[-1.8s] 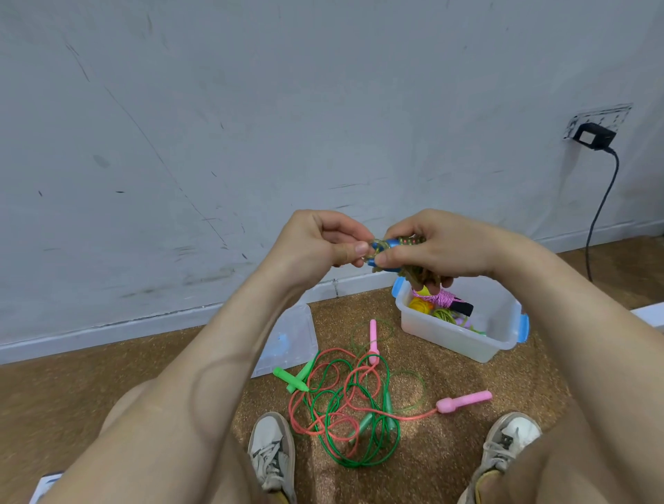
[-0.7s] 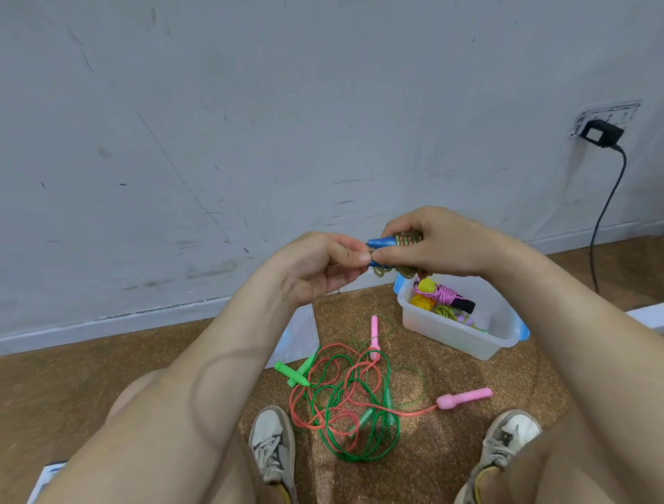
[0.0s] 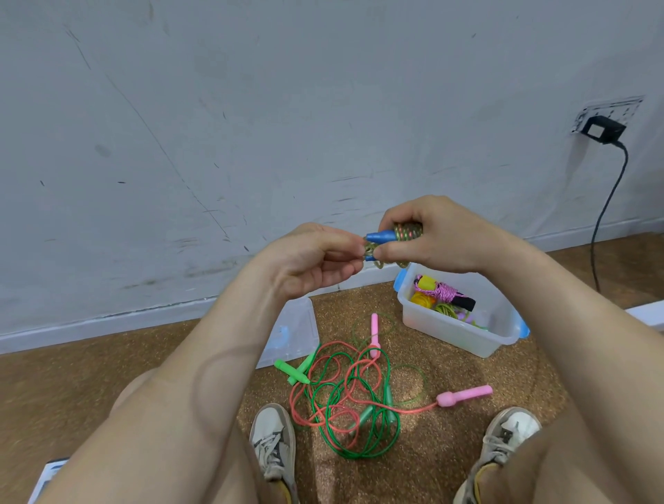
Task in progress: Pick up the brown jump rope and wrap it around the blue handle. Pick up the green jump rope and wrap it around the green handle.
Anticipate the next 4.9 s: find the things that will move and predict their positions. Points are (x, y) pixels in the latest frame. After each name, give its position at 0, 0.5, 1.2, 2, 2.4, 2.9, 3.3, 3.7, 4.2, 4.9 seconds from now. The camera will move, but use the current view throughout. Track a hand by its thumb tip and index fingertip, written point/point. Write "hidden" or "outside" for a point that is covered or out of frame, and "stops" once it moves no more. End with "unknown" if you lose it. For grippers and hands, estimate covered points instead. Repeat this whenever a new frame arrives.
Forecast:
brown jump rope with blue handles: (402, 242) (405, 245) (394, 248) (400, 240) (398, 233) (435, 225) (471, 240) (500, 300) (484, 305) (480, 315)
left hand: (363, 255)/(369, 250) (366, 225)/(371, 229) (358, 221)/(358, 228) (363, 198)/(363, 221) (366, 225)/(380, 232) (421, 199)/(424, 209) (466, 228)/(455, 231) (460, 298)/(464, 296) (455, 306)/(461, 301) (361, 388)/(350, 369)
right hand: (371, 253)/(382, 251) (375, 225)/(384, 241) (368, 209)/(367, 247) (377, 200)/(372, 240) (362, 219)/(382, 240) (408, 192)/(410, 207) (479, 249)/(469, 242) (497, 296)/(511, 296) (488, 322)/(484, 320) (436, 403)/(417, 384)

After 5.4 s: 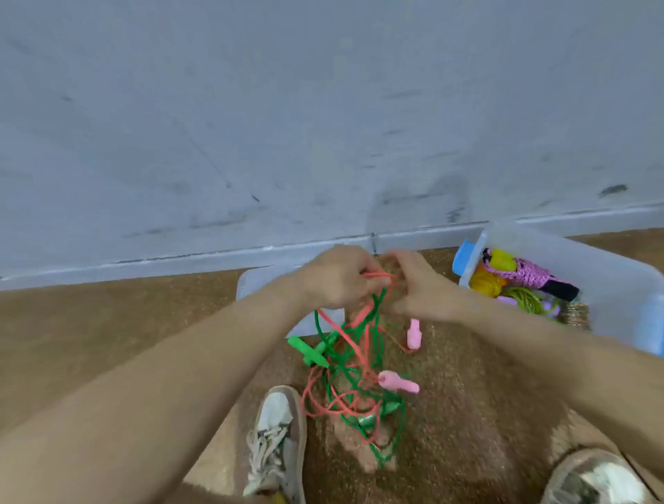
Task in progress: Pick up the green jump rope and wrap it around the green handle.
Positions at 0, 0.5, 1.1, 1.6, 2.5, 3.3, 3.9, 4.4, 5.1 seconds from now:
green jump rope with bright green handles: (344, 358) (185, 355) (332, 356) (235, 306) (255, 206) (116, 153) (322, 338) (295, 316) (205, 238)
red jump rope with pink handles: (358, 364) (147, 443) hidden outside outside outside (341, 460) outside outside
thin jump rope with dark green handles: (376, 416) outside outside outside outside outside outside outside outside
left hand: (387, 278)/(373, 292) outside outside (269, 187)/(222, 10) outside unknown
right hand: (377, 316)/(378, 271) (353, 267)/(369, 272) (381, 202)/(373, 221) (323, 245)/(316, 208) (391, 235)/(416, 267) (362, 308)/(370, 325) (308, 127)/(308, 190) (334, 105)/(298, 181) (338, 290)/(302, 277)

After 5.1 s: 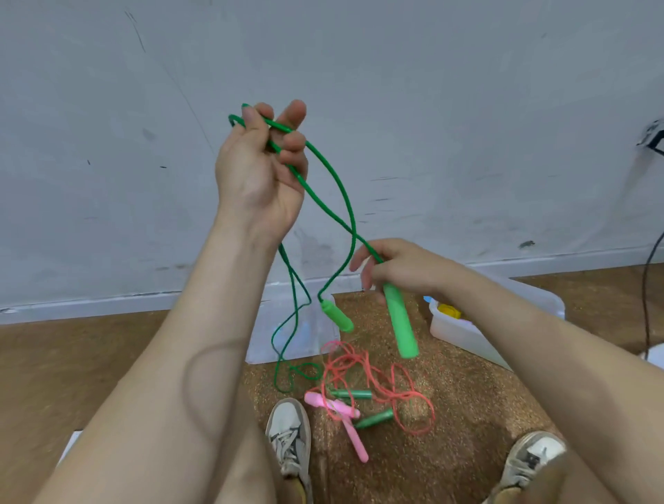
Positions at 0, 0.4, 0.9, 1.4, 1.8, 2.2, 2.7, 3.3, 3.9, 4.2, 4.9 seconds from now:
green jump rope with bright green handles: (332, 239) (326, 255) (392, 275) (391, 285) (368, 250) (370, 250) (375, 246) (410, 199) (397, 238) (371, 270) (392, 209)
left hand: (257, 110)/(269, 116) (256, 123)/(254, 119) (394, 255)/(388, 279) (403, 272)/(399, 271) (378, 225)/(375, 234) (370, 212)/(370, 224) (365, 200)/(350, 236) (383, 201)/(391, 217) (397, 246)/(406, 228) (390, 276)/(374, 260) (378, 220)/(374, 228)
right hand: (370, 278)/(351, 272) (311, 319)/(316, 293) (363, 219)/(369, 246) (382, 208)/(375, 231) (349, 282)/(350, 267) (352, 277)/(355, 272) (356, 268)/(363, 270) (379, 211)/(391, 217) (387, 260)/(401, 263) (368, 291)/(379, 278) (370, 238)/(397, 247)

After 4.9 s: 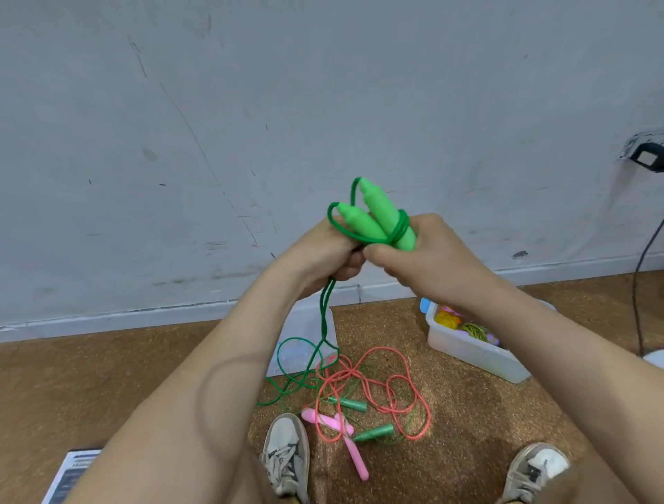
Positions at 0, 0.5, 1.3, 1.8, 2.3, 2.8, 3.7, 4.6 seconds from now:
green jump rope with bright green handles: (382, 223) (399, 232) (365, 280) (390, 227) (399, 231) (417, 235) (392, 308) (422, 213)
left hand: (370, 234)/(366, 242) (379, 247)/(375, 249) (385, 259)/(372, 264) (349, 174)/(366, 217) (379, 213)/(388, 239) (367, 262)/(368, 264) (392, 270)/(394, 275) (399, 249)/(390, 267)
right hand: (362, 252)/(388, 260) (389, 251)/(417, 255) (343, 297)/(392, 299) (388, 214)/(384, 219) (397, 213)/(385, 211) (415, 219)/(408, 236) (379, 246)/(384, 326) (454, 189)/(426, 221)

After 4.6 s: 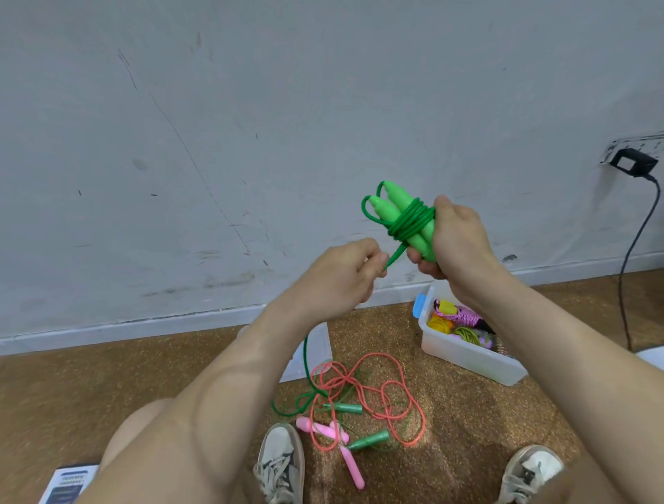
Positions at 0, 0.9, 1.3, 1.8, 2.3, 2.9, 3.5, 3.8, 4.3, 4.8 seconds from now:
green jump rope with bright green handles: (409, 220) (373, 291) (376, 316) (386, 264) (394, 244) (380, 303) (375, 251) (402, 232) (392, 273) (391, 302)
left hand: (387, 255)/(379, 274) (381, 250)/(376, 267) (395, 258)/(361, 291) (355, 276)/(359, 273) (370, 271)/(360, 277) (368, 277)/(369, 273) (370, 223)/(355, 251) (372, 250)/(373, 254) (383, 276)/(378, 264) (385, 300)/(376, 287)
right hand: (438, 197)/(413, 228) (366, 225)/(367, 299) (345, 283)/(363, 318) (371, 235)/(373, 270) (403, 218)/(394, 255) (355, 268)/(387, 299) (359, 243)/(369, 257) (395, 218)/(398, 241) (381, 229)/(397, 276) (366, 282)/(379, 292)

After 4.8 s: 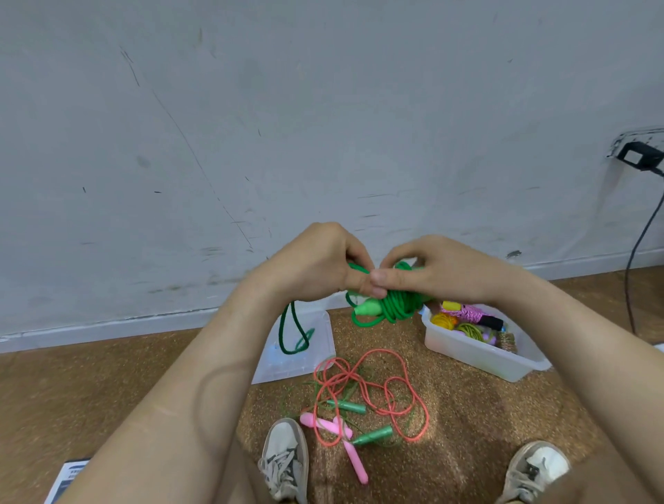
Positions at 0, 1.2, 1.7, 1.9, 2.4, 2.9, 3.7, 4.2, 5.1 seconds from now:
green jump rope with bright green handles: (394, 296) (410, 243) (417, 237) (410, 272) (388, 331) (388, 273) (403, 231) (405, 251) (399, 222)
left hand: (388, 294)/(379, 282) (405, 262)/(406, 253) (393, 262)/(392, 251) (365, 292)/(364, 288) (364, 291)/(354, 299) (375, 239)/(383, 245) (372, 222)/(381, 227) (382, 241)/(400, 214) (379, 218)/(388, 232)
right hand: (369, 276)/(382, 287) (405, 219)/(371, 187) (408, 189)/(367, 213) (389, 237)/(361, 272) (357, 348)/(379, 332) (354, 290)/(368, 274) (390, 220)/(376, 229) (424, 210)/(361, 251) (370, 243)/(386, 211)

